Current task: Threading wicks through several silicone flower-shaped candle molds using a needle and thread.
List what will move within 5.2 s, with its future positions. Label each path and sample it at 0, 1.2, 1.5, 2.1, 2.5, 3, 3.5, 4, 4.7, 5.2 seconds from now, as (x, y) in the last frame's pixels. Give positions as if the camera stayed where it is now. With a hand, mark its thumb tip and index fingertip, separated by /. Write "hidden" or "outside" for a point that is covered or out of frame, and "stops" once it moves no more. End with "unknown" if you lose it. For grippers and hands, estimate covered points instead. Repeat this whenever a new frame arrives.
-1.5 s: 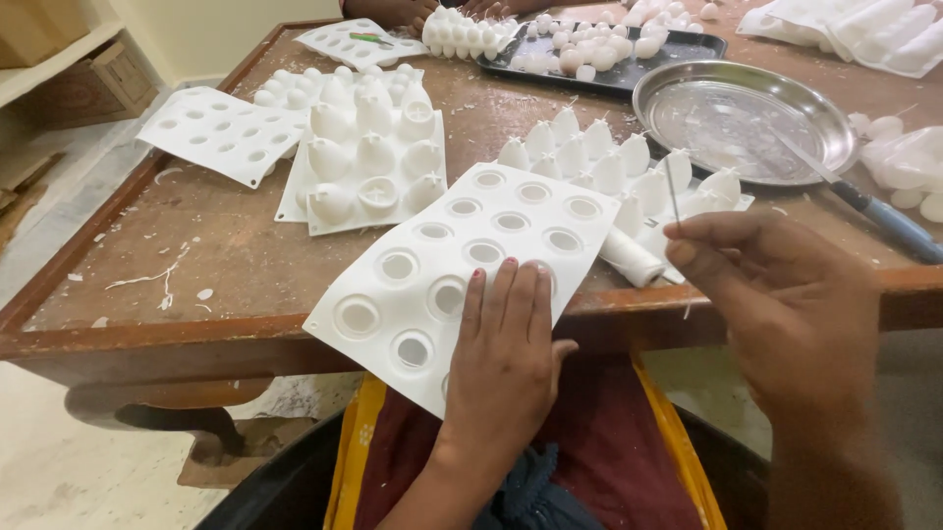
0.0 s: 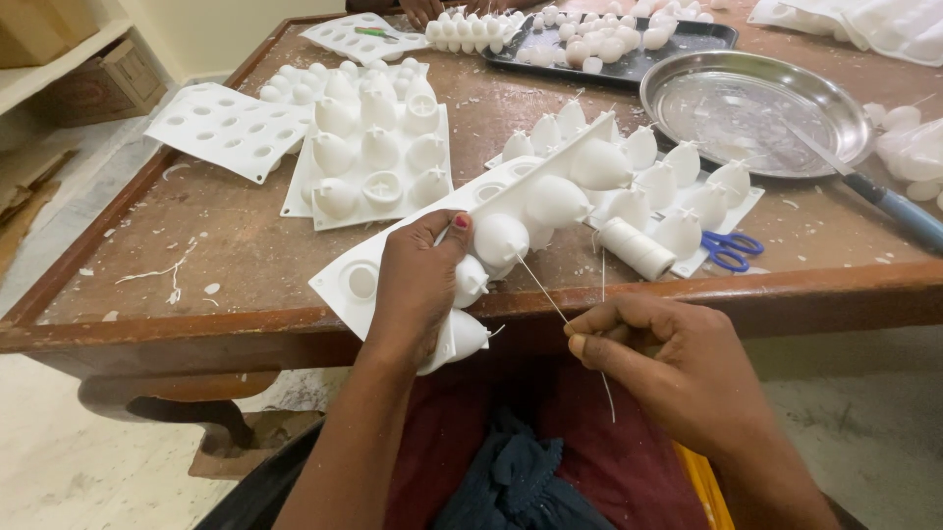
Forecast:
white silicone candle mold: (474, 236) (476, 254) (479, 260) (481, 272) (489, 274) (489, 266) (475, 262) (473, 268) stops
long metal needle: (544, 291) hidden hidden hidden (447, 237) hidden hidden hidden hidden hidden
white wick thread: (604, 361) (571, 355) (578, 345) (594, 346) (598, 329) (603, 312) (606, 297) (579, 312) (575, 315) (602, 323)
left hand: (467, 212)/(489, 217) (502, 283)/(527, 249) (513, 282)/(531, 259) (507, 239)/(509, 253) (416, 209)/(430, 214) (565, 325)/(486, 252) (523, 275)/(501, 259) (537, 314)/(499, 257) (536, 328)/(512, 276) (548, 329)/(520, 280)
right hand: (580, 343)/(578, 337) (563, 325)/(557, 313) (566, 318)/(567, 302) (606, 276)/(608, 275) (578, 291)/(561, 248) (575, 293)/(569, 251) (588, 300)/(603, 280) (595, 307)/(598, 291) (594, 312)/(601, 301) (627, 313)/(634, 308)

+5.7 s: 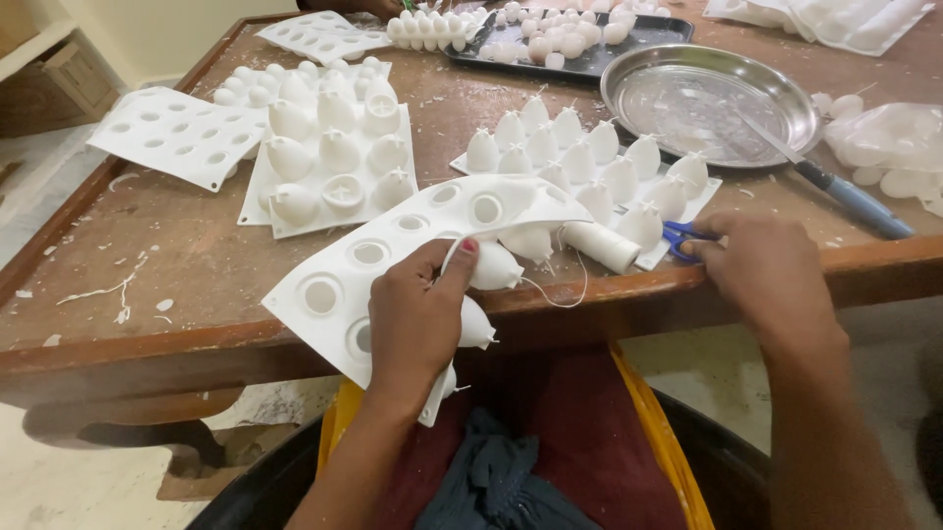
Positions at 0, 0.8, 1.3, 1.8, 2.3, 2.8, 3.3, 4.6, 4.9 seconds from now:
blue-handled scissors: (678, 236) (705, 247) (479, 325) (512, 356) (528, 326) (533, 327) (537, 319) (702, 203) (666, 225)
left hand: (469, 243)/(470, 260) (458, 226)/(473, 242) (462, 229)/(467, 242) (459, 227)/(466, 239) (462, 231)/(469, 241) (463, 232)/(468, 241) (465, 232)/(470, 244) (528, 299)/(486, 256) (550, 323)/(563, 318)
right hand: (696, 239)/(703, 221) (723, 290)/(698, 264) (510, 346)/(493, 318) (507, 381)/(497, 357) (547, 328)/(512, 348) (546, 332)/(520, 343) (561, 316)/(520, 336) (716, 216)/(717, 202) (688, 231)/(681, 211)

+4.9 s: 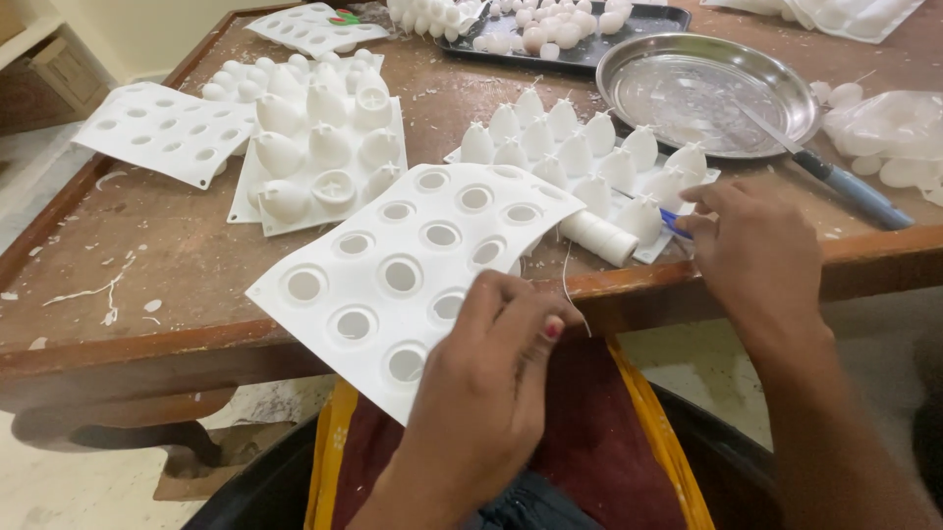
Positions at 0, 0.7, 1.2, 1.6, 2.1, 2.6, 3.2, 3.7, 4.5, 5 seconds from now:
long metal needle: hidden hidden (543, 338) (552, 356) (521, 357) (515, 365) (513, 332) (511, 301) (487, 263) (487, 254)
white wick thread: (567, 289) (585, 296) (577, 282) (590, 285) (591, 288) (584, 295) (582, 298) (587, 280) (574, 274) (583, 275)
left hand: (553, 323)/(565, 317) (581, 330)/(606, 324) (534, 318)/(579, 308) (547, 324)/(584, 320) (581, 347)/(570, 332) (555, 339)/(563, 331) (503, 319)/(535, 303) (470, 244)/(502, 221) (522, 264)/(518, 248) (512, 260)/(515, 251)
right hand: (692, 225)/(684, 204) (628, 293)/(630, 275) (594, 348)/(569, 327) (605, 341)/(592, 323) (592, 346)/(595, 294) (576, 356)/(559, 325) (591, 326)/(578, 323) (574, 332)/(554, 329) (567, 317)/(553, 314) (566, 316)/(563, 297)

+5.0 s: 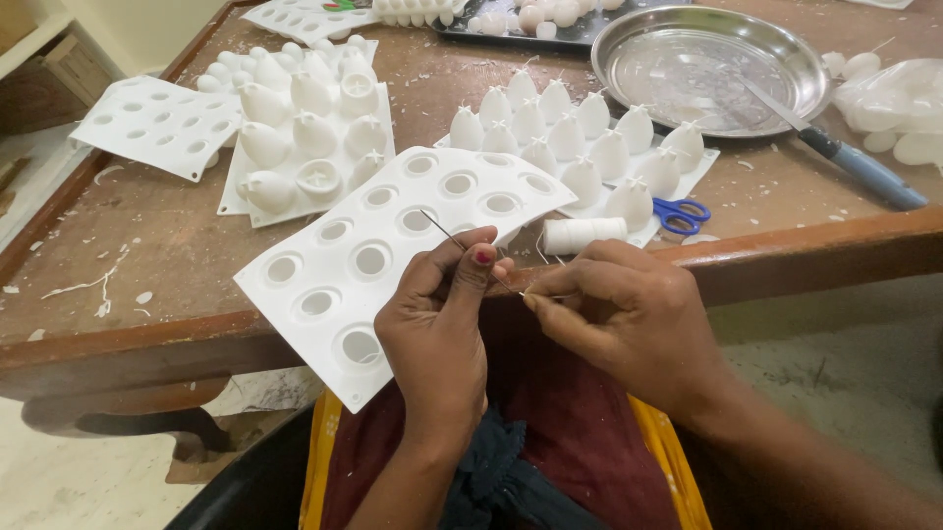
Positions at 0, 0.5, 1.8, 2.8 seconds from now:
long metal needle: (458, 244) (462, 239) (487, 245) (498, 250)
left hand: (482, 250)/(488, 241) (485, 247)/(490, 226) (510, 253)/(505, 229) (520, 259)/(512, 230)

